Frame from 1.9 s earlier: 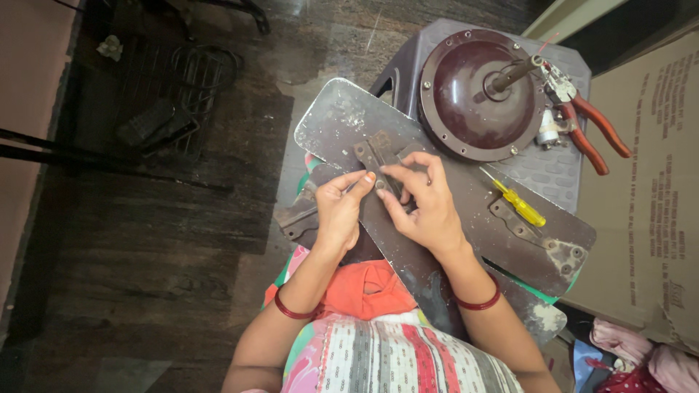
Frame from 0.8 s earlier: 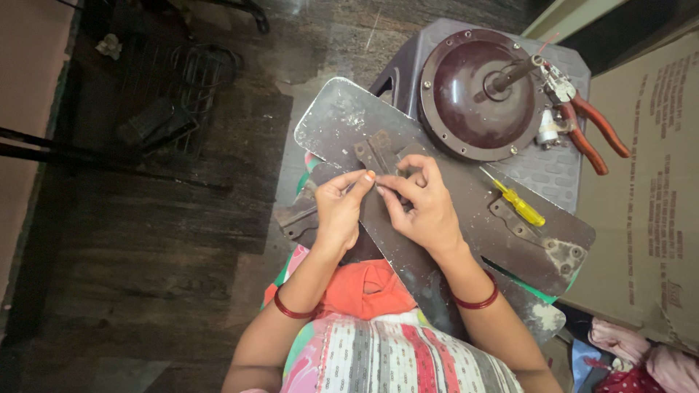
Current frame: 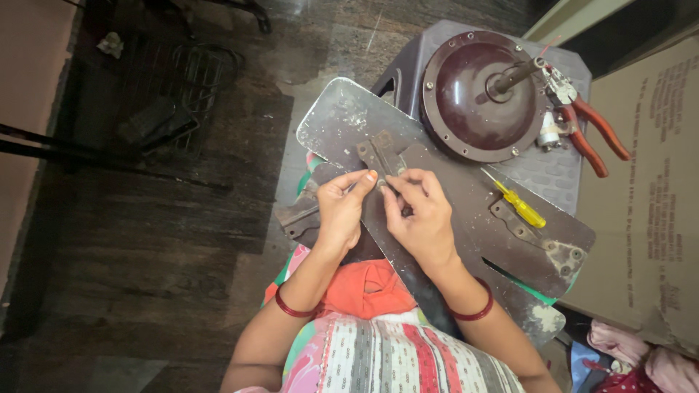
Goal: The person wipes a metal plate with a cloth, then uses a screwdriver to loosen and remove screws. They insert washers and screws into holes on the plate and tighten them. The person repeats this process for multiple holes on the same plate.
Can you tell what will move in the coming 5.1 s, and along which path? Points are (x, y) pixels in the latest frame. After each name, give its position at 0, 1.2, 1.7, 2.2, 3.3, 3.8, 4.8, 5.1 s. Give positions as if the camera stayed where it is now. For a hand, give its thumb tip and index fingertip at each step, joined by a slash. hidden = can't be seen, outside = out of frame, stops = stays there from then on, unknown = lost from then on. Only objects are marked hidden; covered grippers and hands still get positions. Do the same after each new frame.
brown metal fan blade with bracket: (428, 260) (456, 258) (491, 243) (468, 256) (440, 253) stops
yellow-handled screwdriver: (518, 204) (518, 204) (518, 204) (518, 204) (446, 205) (441, 204) (425, 197) (431, 197)
left hand: (371, 177)/(373, 173) (378, 176)/(383, 170) (368, 213)/(413, 181) (390, 210)/(395, 193) (378, 181)/(394, 180) (378, 181)/(392, 178) (385, 192)/(388, 182) (388, 195)/(391, 183)
right hand: (384, 192)/(388, 179) (485, 247)/(484, 235) (536, 306)/(539, 289) (441, 284)/(436, 257) (461, 221)/(456, 206) (456, 219)/(445, 203) (448, 214)/(439, 194) (438, 198)/(443, 198)

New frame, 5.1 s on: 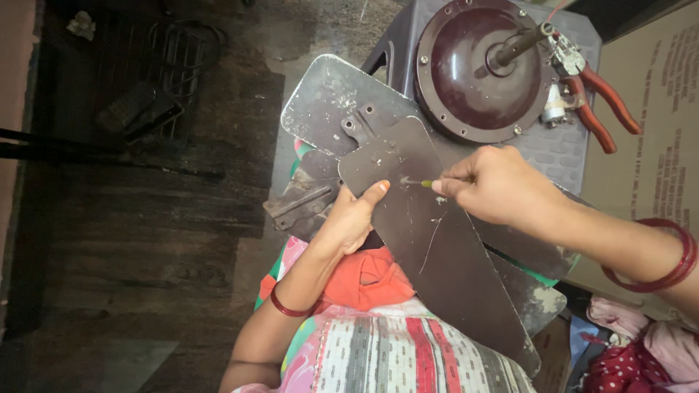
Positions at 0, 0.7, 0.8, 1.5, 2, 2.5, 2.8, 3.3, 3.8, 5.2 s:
brown metal fan blade with bracket: (437, 242) (436, 243) (437, 243) (436, 239) (436, 237) (434, 236) (434, 236) (434, 235) (432, 232) (429, 228)
yellow-handled screwdriver: (431, 184) (421, 184) (421, 184) (436, 182) (426, 179) (429, 176) (431, 180) (439, 180) hidden (419, 176)
right hand: (439, 186)/(444, 186) (466, 195)/(419, 174) (465, 194)/(419, 174) (462, 201)/(425, 172) (445, 192)/(439, 186) (458, 191)/(429, 171) (463, 196)/(427, 173) (472, 201)/(423, 172) (452, 188)/(414, 164) (453, 199)/(428, 171)

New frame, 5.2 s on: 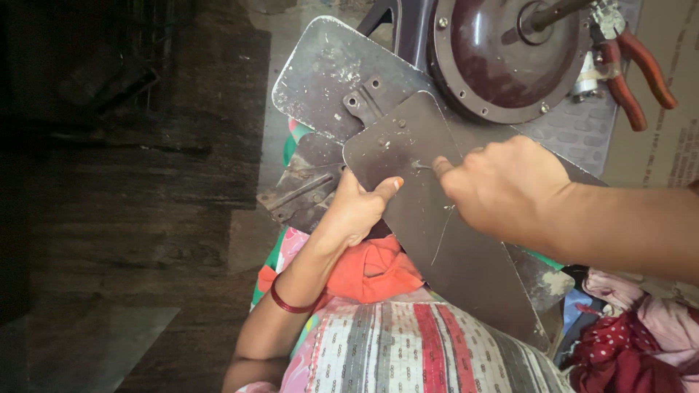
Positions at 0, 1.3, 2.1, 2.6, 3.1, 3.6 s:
yellow-handled screwdriver: (435, 168) (411, 145) (417, 134) (411, 141) (405, 147) (395, 139)
left hand: (400, 179)/(401, 153) (398, 174)/(391, 150) (398, 179)/(385, 139) (398, 178)/(371, 128) (399, 180)/(388, 146) (400, 179)/(382, 137)
right hand: (473, 193)/(443, 160) (455, 165)/(414, 138) (444, 145)/(396, 124) (439, 158)/(420, 137) (418, 154)/(431, 150) (453, 137)/(398, 123)

